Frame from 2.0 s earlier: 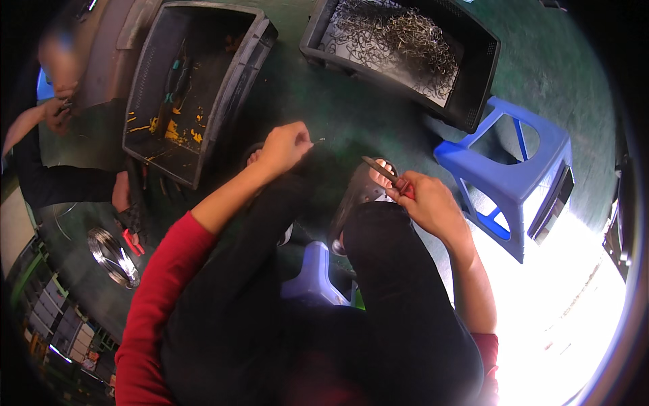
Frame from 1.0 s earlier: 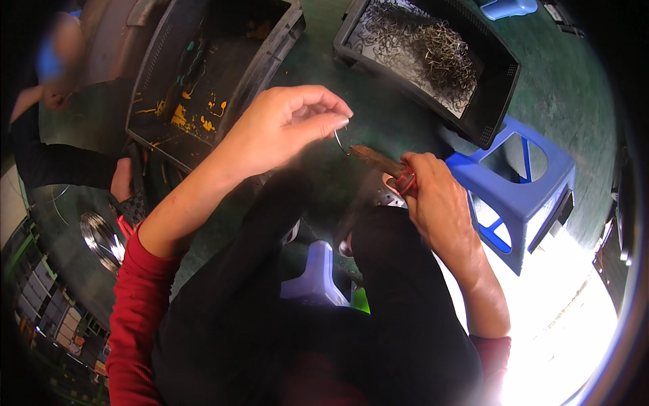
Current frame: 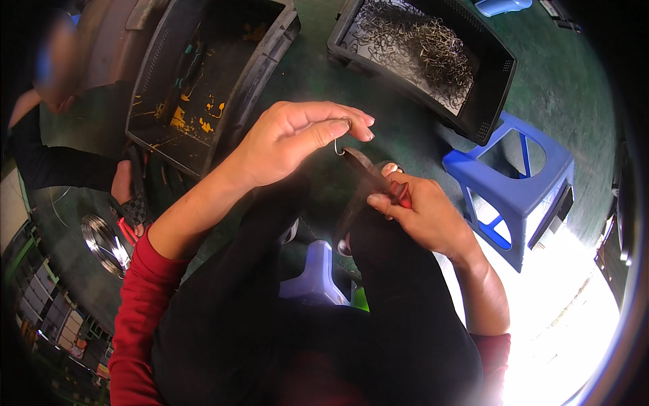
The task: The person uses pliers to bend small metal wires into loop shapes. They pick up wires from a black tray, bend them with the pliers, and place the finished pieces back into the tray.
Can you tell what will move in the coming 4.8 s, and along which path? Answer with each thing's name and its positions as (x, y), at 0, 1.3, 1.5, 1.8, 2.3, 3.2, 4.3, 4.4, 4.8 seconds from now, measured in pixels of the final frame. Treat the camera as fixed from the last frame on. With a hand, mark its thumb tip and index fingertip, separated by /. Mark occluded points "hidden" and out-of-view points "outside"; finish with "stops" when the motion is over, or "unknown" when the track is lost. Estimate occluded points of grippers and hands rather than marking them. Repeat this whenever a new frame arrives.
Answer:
red-handled pliers: (389, 188) (381, 190) (380, 190) (381, 191) (399, 178) (406, 170) (393, 174) (392, 177) (394, 182)
small bent metal wire: (336, 141) (342, 128) (346, 132) (349, 134) (355, 129) (349, 142) (337, 147) (337, 142) (340, 137)
left hand: (343, 127)/(361, 135) (314, 135)/(331, 128) (317, 149)/(334, 140) (322, 152)/(338, 145) (343, 133)/(334, 177) (338, 127)/(342, 160) (343, 125)/(344, 129) (341, 116)/(346, 125) (327, 109)/(343, 104)
right hand: (370, 199)/(388, 199) (369, 210)/(361, 205) (367, 211)/(361, 208) (367, 206)/(367, 224) (382, 190)/(397, 187) (417, 184)/(420, 163) (393, 183)/(404, 165) (387, 188)/(400, 173) (383, 194)/(395, 184)

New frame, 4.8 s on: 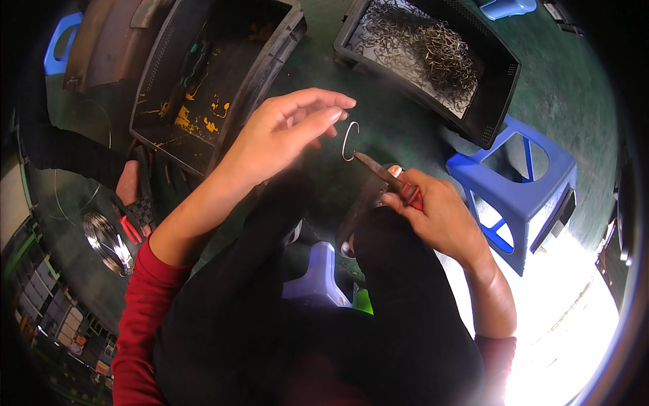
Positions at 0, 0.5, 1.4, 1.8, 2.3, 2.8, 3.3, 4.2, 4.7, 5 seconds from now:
red-handled pliers: (399, 185) (402, 174) (403, 163) (404, 163) (405, 169) (408, 162) (408, 158) (416, 164) (399, 175) (390, 173)
small bent metal wire: (346, 139) (356, 123) (363, 131) (365, 135) (370, 136) (372, 134) (372, 136) hidden hidden hidden
left hand: (334, 111)/(349, 106) (331, 116)/(344, 138) (339, 114)/(345, 142) (340, 119)/(345, 146) (349, 128)/(350, 162) (353, 128)/(358, 162) (351, 133)/(360, 164) (392, 64)/(393, 37) (396, 395)/(417, 393) (306, 363)/(338, 388)
right hand: (388, 196)/(399, 187) (392, 186)/(403, 176) (407, 177)/(405, 150) (399, 172)/(404, 153) (386, 176)/(395, 163) (397, 168)/(408, 154) (404, 169)/(408, 148) (400, 173)/(405, 168) (387, 184)/(394, 174) (377, 183)/(386, 170)

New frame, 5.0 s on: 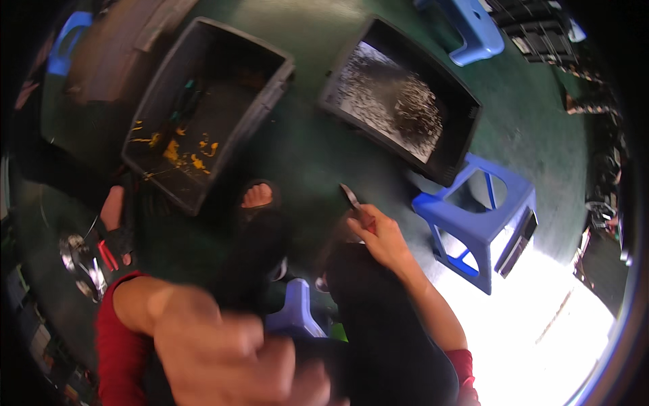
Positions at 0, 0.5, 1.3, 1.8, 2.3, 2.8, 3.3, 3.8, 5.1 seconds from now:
red-handled pliers: (361, 213) (340, 234) (345, 234) (343, 229) (345, 197) (355, 202) (357, 203) (366, 207) (366, 212)
small bent metal wire: hidden hidden (226, 118) (220, 100) (267, 135) (300, 153) (319, 170) (334, 177) (324, 161)
left hand: (309, 361)/(340, 376) (236, 192)/(230, 166) (216, 124)/(215, 120) (219, 102)/(219, 101) (258, 131)/(275, 121) (295, 156)/(305, 147) (304, 172)/(318, 163) (318, 181)/(337, 178) (322, 161)/(333, 156)
right hand: (350, 222)/(357, 211) (337, 244)/(343, 237) (338, 244)/(347, 234) (339, 241)/(345, 230) (331, 214)/(335, 195) (340, 217)/(342, 204) (344, 217)/(347, 203) (353, 218)/(364, 218) (350, 223)/(347, 224)

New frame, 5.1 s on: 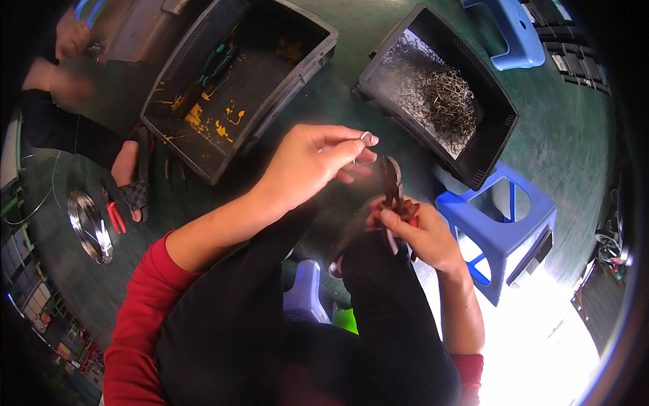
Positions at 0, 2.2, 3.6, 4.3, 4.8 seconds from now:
red-handled pliers: (396, 203) (399, 220) (402, 216) (408, 203) (400, 207)
small bent metal wire: (362, 144) (378, 182) (381, 178) (372, 152) (366, 151)
left hand: (361, 143)/(372, 140) (357, 173)/(375, 176) (368, 182)/(373, 190) (365, 157)/(372, 161) (362, 152)/(371, 153)
right hand: (379, 212)/(373, 212) (386, 232)/(386, 226) (385, 220)/(395, 220) (389, 213)/(390, 213) (385, 214)/(388, 217)

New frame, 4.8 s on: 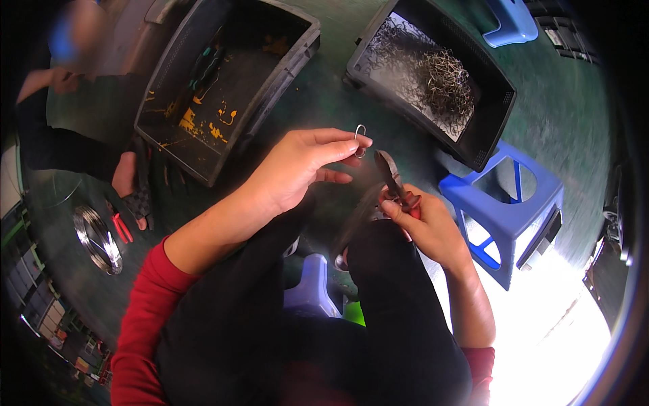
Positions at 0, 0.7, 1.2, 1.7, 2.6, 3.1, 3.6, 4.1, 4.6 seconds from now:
red-handled pliers: (400, 194) (398, 180) (403, 183) (404, 181) (408, 166) (402, 186) (371, 211) (371, 206) (374, 206)
small bent metal wire: (358, 139) (367, 141) (373, 146) (377, 147) (384, 140) (384, 112) hidden hidden hidden
left hand: (353, 141)/(364, 141) (350, 148)/(358, 139) (352, 130)/(361, 163) (363, 139)/(362, 167) (364, 134)/(374, 160) (368, 113)/(380, 115) unknown
right hand: (385, 202)/(389, 205) (396, 193)/(407, 175) (392, 189)/(403, 190) (390, 191)/(402, 187) (399, 170)/(410, 158) (386, 191)/(390, 184) (360, 219)/(367, 215) (359, 209)/(369, 223) (360, 206)/(372, 224)

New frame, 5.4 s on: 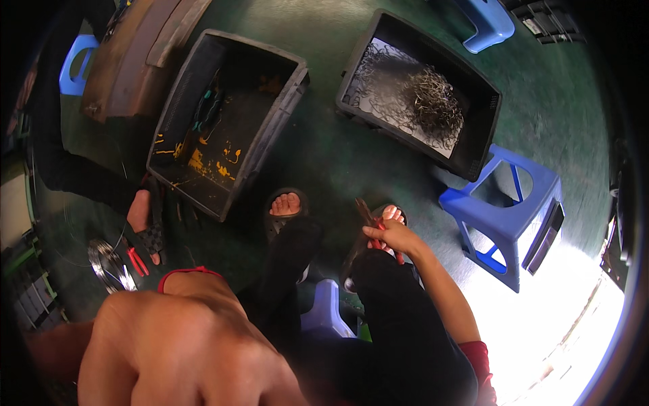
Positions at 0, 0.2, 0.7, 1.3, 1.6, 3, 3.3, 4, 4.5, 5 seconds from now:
red-handled pliers: (376, 227) (377, 230) (369, 233) (366, 235) (366, 233) (363, 189) (369, 190) (398, 186) (396, 182) (396, 180)
small bent metal wire: hidden hidden hidden hidden hidden (328, 126) (325, 138) (365, 143) (367, 146) (350, 165)
right hand: (363, 228)/(374, 245) (359, 229)/(373, 244) (359, 235)/(362, 242) (357, 237)/(360, 241) (358, 236)/(360, 239) (355, 199)/(335, 208) (356, 205)/(347, 209) (378, 196)/(390, 196) (377, 190)/(393, 186) (383, 193)/(390, 183)

